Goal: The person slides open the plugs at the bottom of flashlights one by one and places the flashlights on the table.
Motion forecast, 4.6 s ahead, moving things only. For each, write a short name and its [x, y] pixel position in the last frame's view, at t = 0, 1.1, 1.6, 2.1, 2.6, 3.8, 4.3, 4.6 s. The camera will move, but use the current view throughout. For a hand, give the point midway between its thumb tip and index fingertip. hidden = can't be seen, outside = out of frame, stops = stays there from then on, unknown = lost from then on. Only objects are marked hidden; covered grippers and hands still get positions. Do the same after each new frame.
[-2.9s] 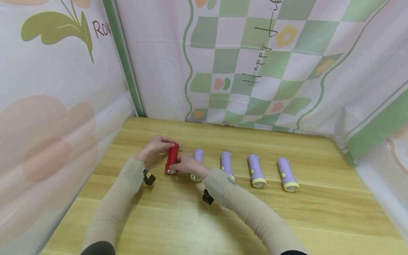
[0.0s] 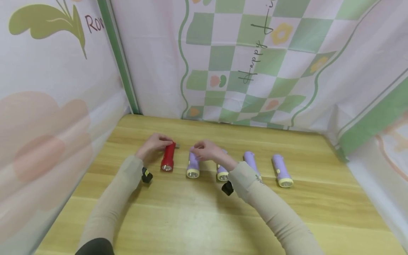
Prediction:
right hand: [201, 149] [207, 156] [207, 160] [203, 164] stops

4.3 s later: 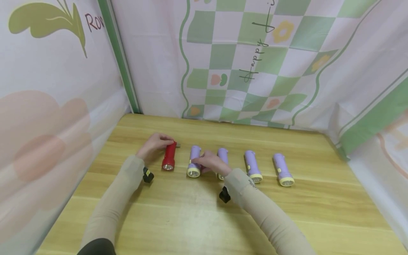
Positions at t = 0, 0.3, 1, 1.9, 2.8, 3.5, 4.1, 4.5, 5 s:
purple flashlight with yellow rim: [194, 161] [195, 160] [196, 158] [199, 155] [201, 152] [202, 149] stops
left hand: [182, 142] [182, 142] [181, 142] [182, 142] [181, 140] [189, 129] [198, 128] [202, 128] [205, 129]
right hand: [203, 165] [203, 164] [204, 160] [208, 156] [211, 152] [212, 150] [214, 148] stops

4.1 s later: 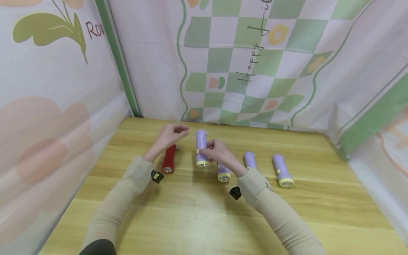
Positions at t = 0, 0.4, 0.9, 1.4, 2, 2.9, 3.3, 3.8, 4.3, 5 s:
left hand: [197, 130] [200, 130] [203, 131] [204, 133] [203, 133] [203, 136] stops

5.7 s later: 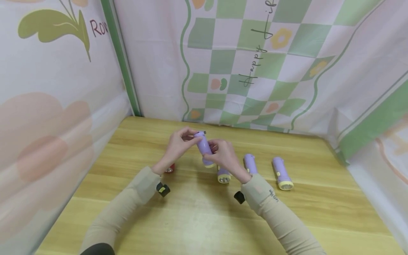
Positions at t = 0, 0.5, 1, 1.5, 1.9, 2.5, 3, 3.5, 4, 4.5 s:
purple flashlight with yellow rim: [205, 149] [204, 149] [204, 149] [203, 148] [204, 149] [203, 151] [202, 153] [201, 154] [200, 155] [199, 157]
right hand: [213, 150] [212, 150] [212, 150] [212, 149] [212, 150] [212, 152] [211, 154] [210, 155] [208, 156] [207, 160]

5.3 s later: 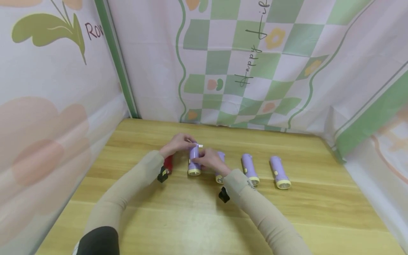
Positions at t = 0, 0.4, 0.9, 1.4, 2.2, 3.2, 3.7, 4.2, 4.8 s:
right hand: [203, 160] [203, 160] [203, 160] [204, 160] [213, 152] [231, 153] [233, 159] [231, 165] [230, 168]

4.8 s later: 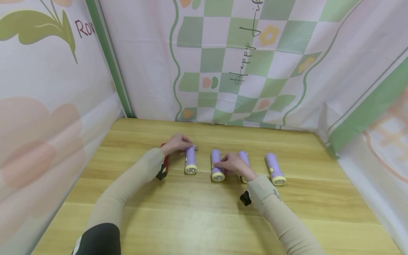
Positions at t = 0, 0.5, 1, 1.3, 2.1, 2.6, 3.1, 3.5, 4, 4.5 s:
purple flashlight with yellow rim: [217, 166] [217, 166] [218, 166] [218, 166] [220, 162] [222, 159] [223, 155] [222, 153] [222, 151] [221, 150]
left hand: [201, 146] [201, 145] [202, 146] [201, 146] [202, 146] [202, 146] [202, 146] [199, 143] [197, 130] [201, 128]
right hand: [225, 166] [225, 166] [225, 167] [225, 167] [228, 162] [229, 159] [230, 156] [231, 154] [230, 151] [229, 150]

